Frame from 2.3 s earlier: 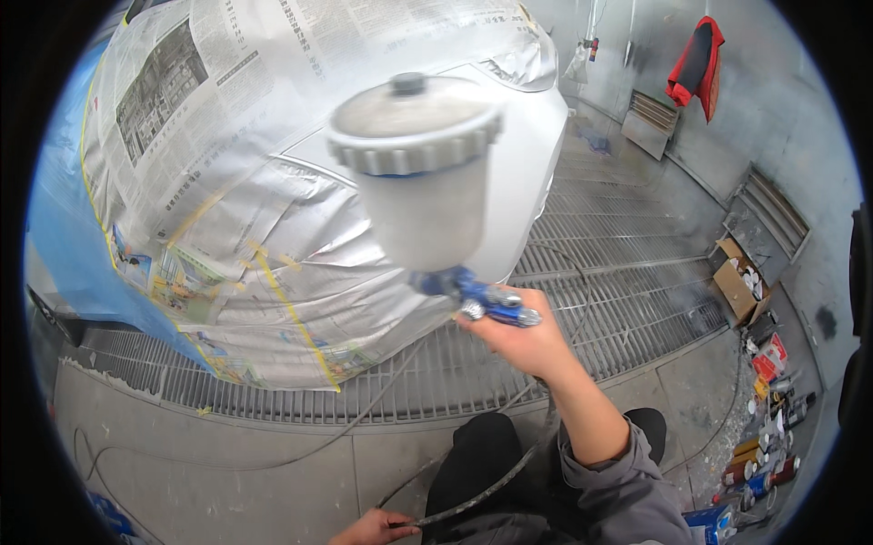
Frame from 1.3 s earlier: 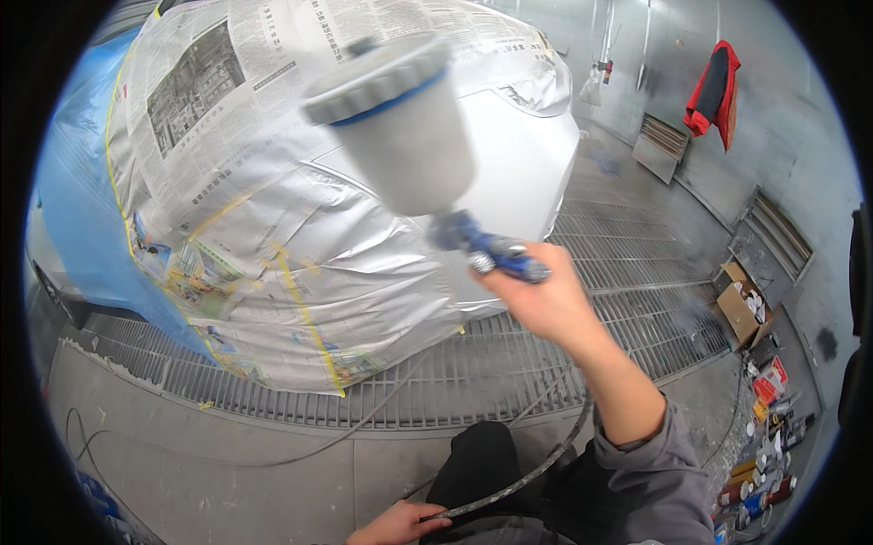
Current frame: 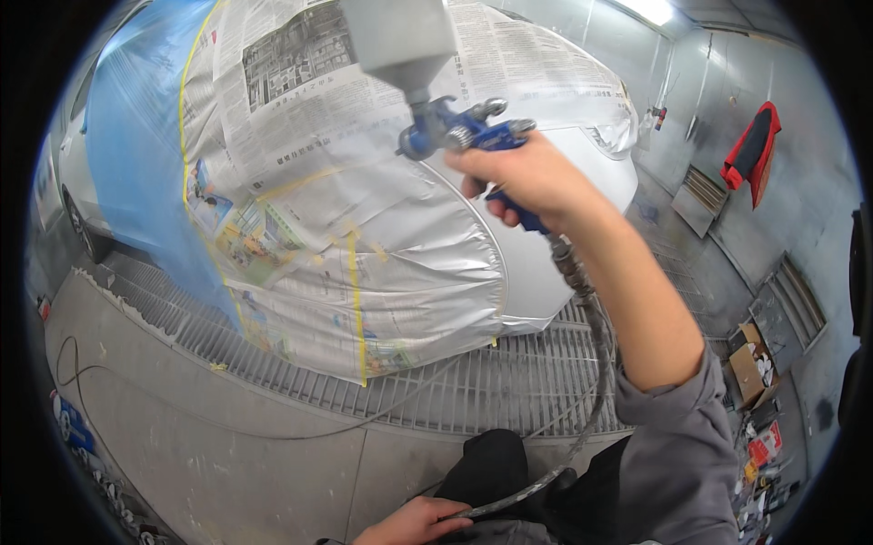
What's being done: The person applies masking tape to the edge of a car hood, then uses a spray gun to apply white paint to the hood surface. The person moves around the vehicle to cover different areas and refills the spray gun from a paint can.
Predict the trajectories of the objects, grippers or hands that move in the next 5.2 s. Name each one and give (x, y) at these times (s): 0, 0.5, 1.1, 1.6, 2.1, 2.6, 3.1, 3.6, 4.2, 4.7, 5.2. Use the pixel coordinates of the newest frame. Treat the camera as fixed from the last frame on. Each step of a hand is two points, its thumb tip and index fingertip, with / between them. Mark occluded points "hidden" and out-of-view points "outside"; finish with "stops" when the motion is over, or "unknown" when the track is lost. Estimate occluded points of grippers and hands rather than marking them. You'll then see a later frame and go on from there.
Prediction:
blue spray gun with white paint cup: (426, 109) (650, 103) (678, 346) (665, 375) (600, 372) (561, 348) (540, 371) (507, 235) (543, 364) (573, 322) (569, 371)
gray air hose: (580, 441) (665, 422) (552, 495) (517, 513) (433, 514) (387, 471) (380, 472) (384, 445) (395, 474) (405, 463) (411, 479)
left hand: (472, 526)/(471, 521) (500, 515)/(502, 504) (443, 495)/(437, 484) (429, 520)/(429, 510) (368, 508)/(364, 500) (345, 509)/(335, 505) (331, 512)/(320, 508) (370, 505)/(357, 507) (341, 517)/(333, 515) (373, 512)/(362, 511) (351, 515)/(345, 508)
right hand: (447, 160)/(465, 174) (654, 133)/(658, 143) (653, 379)/(651, 374) (643, 396)/(638, 392) (570, 395)/(565, 399) (528, 369)/(520, 359) (512, 380)/(507, 384) (469, 284)/(462, 292) (512, 378)/(507, 383) (540, 346)/(533, 334) (541, 384)/(538, 385)

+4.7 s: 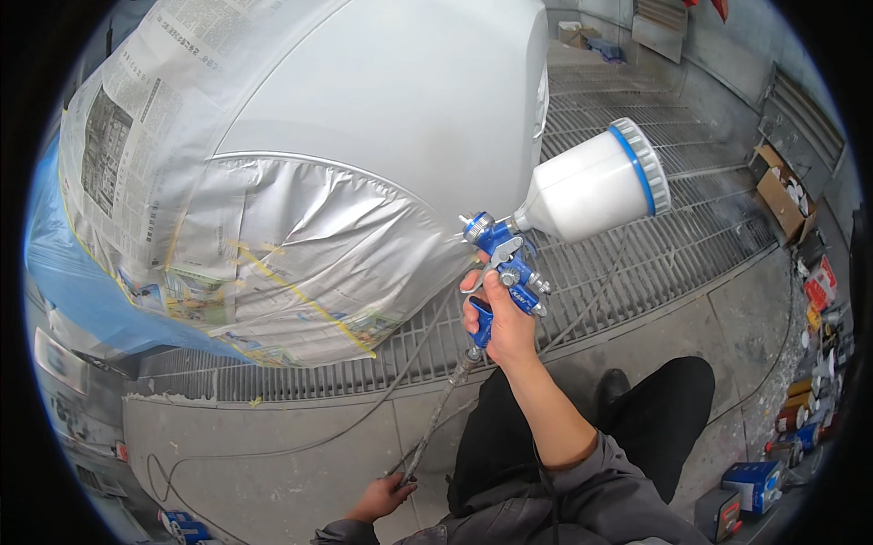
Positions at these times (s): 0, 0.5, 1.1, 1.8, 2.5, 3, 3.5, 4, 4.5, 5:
blue spray gun with white paint cup: (527, 221) (566, 270) (696, 41) outside outside outside outside outside outside outside
gray air hose: (432, 425) (448, 437) (584, 372) (684, 156) (673, 129) (679, 141) (705, 162) (719, 167) (702, 136) (656, 155)
left hand: (415, 487)/(408, 487) (401, 494)/(396, 488) (446, 444)/(446, 433) (632, 300)/(611, 295) (697, 266)/(680, 264) (686, 263)/(673, 265) (703, 317)/(696, 311) (715, 315)/(704, 307) (714, 257)/(702, 243) (695, 296)/(677, 290)
right hand: (488, 271)/(481, 255) (536, 297)/(533, 300) (695, 90)/(691, 101) outside outside outside outside outside outside outside

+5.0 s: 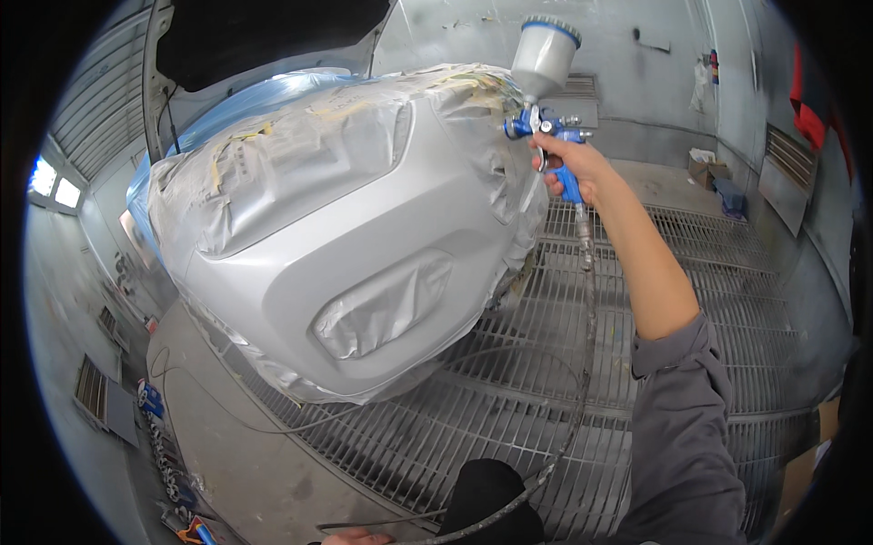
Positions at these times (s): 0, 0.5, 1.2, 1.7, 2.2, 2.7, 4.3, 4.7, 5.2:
blue spray gun with white paint cup: (532, 104) (567, 180) (520, 164) (339, 243) (349, 294) (559, 210) (466, 307) (575, 250) (551, 317)
gray air hose: (577, 420) (577, 419) (569, 441) (518, 492) (485, 517) (519, 477) (498, 484) (523, 443) (514, 453)
left hand: outside/(386, 541) (416, 543)/(410, 525) (422, 534)/(418, 525) (376, 534)/(375, 520) (375, 541)/(376, 529) (400, 539)/(399, 528) outside/(422, 538) (448, 537)/(441, 528) (432, 534)/(426, 523)
right hand: (534, 134)/(532, 147) (564, 211)/(568, 219) (532, 212)/(543, 226) (374, 308)/(388, 291) (374, 355)/(385, 354) (551, 251)/(555, 257) (468, 353)/(473, 357) (559, 283)/(558, 293) (535, 345)/(534, 349)

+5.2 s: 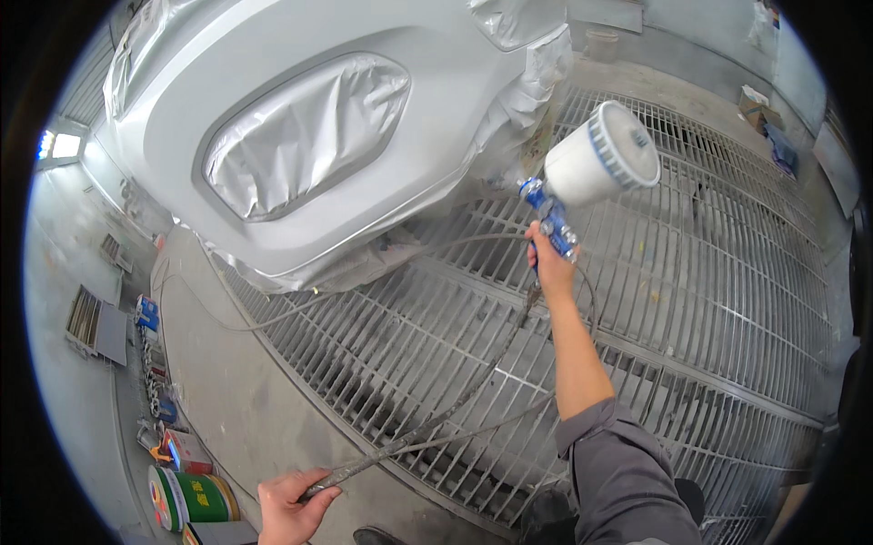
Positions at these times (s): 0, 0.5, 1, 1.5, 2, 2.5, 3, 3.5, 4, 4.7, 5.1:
blue spray gun with white paint cup: (559, 188) (404, 294) (291, 287) (518, 139) (261, 272) (551, 68) (703, 127) (628, 51) (548, 0) outside (555, 7)
gray air hose: (475, 390) (371, 473) (361, 474) (422, 442) (439, 471) (501, 419) (695, 470) (684, 515) (618, 513) (742, 259) (733, 264)
left hand: (329, 493)/(328, 474) (311, 506)/(298, 492) (308, 501)/(296, 486) (342, 500)/(332, 486) (362, 491)/(355, 476) (385, 503)/(377, 490) outside (758, 404)/(740, 415) (767, 363)/(757, 380) (807, 274)/(807, 297) (782, 299)/(775, 326)
right hand: (532, 225)/(531, 233) (393, 331)/(402, 334) (306, 335)/(310, 310) (491, 212)/(499, 216) (301, 322)/(301, 295) (527, 129)/(531, 147) (708, 161)/(717, 179) (641, 70)/(647, 86) outside/(568, 15) outside (591, 21)/(597, 34)

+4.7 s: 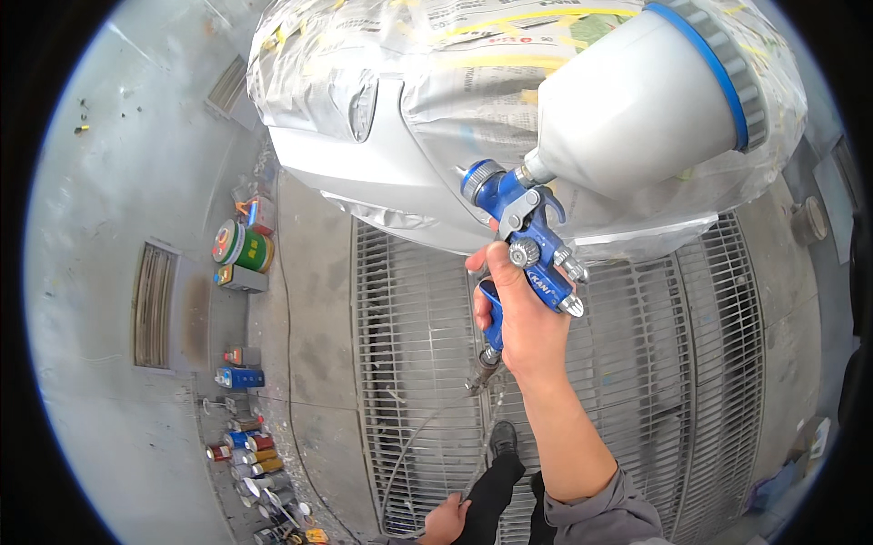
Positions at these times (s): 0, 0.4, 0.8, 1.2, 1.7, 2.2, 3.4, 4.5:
blue spray gun with white paint cup: (548, 166) (562, 278) (661, 298) (581, 312) (567, 308) (527, 310) (586, 298) (633, 312)
gray air hose: (483, 456) (508, 456) (549, 398) (524, 382) (517, 379) (520, 392) (584, 415) (645, 443)
left hand: (469, 504)/(463, 505) (477, 492)/(467, 489) (509, 435)/(499, 431) (499, 402)/(492, 397) (495, 411)/(487, 407) (496, 412)/(488, 409) (556, 426)/(549, 420) (648, 474)/(635, 475)
right hand: (491, 249)/(489, 235) (532, 325)/(530, 331) (614, 320)/(610, 321) (553, 328)/(553, 324) (540, 320)/(541, 318) (515, 328)/(518, 327) (594, 330)/(595, 313) (656, 339)/(656, 311)

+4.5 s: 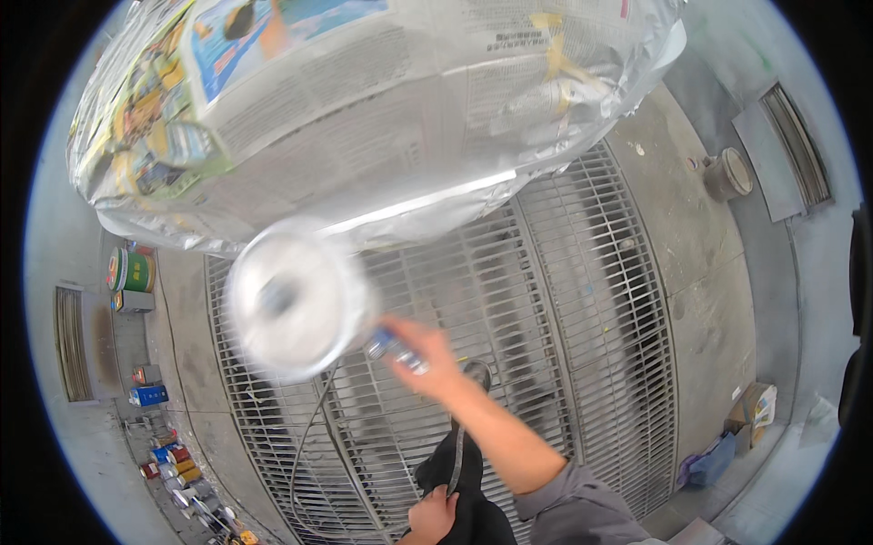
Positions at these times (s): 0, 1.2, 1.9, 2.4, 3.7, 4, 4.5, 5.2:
blue spray gun with white paint cup: (338, 322) (642, 210) (609, 220) (538, 228) (568, 227) (601, 208) (654, 165) (694, 106)
gray air hose: (458, 456) (598, 301) (562, 318) (570, 329) (612, 321) (634, 317) (635, 297) (710, 286)
left hand: (459, 494)/(448, 491) (589, 339)/(587, 348) (567, 365)/(566, 370) (570, 364)/(570, 367) (586, 331)/(572, 335) (598, 332)/(585, 334) (601, 325)/(589, 325) (679, 351)/(665, 353)
right hand: (384, 354)/(380, 318) (621, 231)/(617, 222) (583, 233)/(575, 238) (530, 254)/(530, 255) (590, 262)/(586, 244) (625, 242)/(623, 225) (665, 205)/(670, 186) (738, 152)/(727, 139)

